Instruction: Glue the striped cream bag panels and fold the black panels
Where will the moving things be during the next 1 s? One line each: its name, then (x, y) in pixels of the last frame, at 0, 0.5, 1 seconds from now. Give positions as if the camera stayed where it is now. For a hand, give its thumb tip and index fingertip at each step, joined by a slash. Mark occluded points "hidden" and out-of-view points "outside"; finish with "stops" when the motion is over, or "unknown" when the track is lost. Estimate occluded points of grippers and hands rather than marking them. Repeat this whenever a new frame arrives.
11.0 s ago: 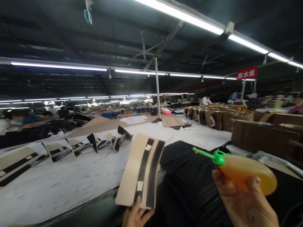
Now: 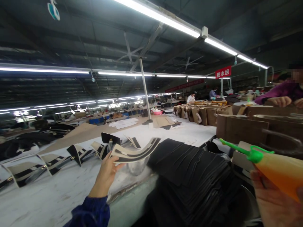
glue bottle with green nozzle: hidden (220, 165) (206, 161)
cream panel with black stripes: (136, 153) (161, 174) (161, 174)
left hand: (121, 154)/(119, 146) (138, 187)/(132, 174) (148, 173)/(147, 169)

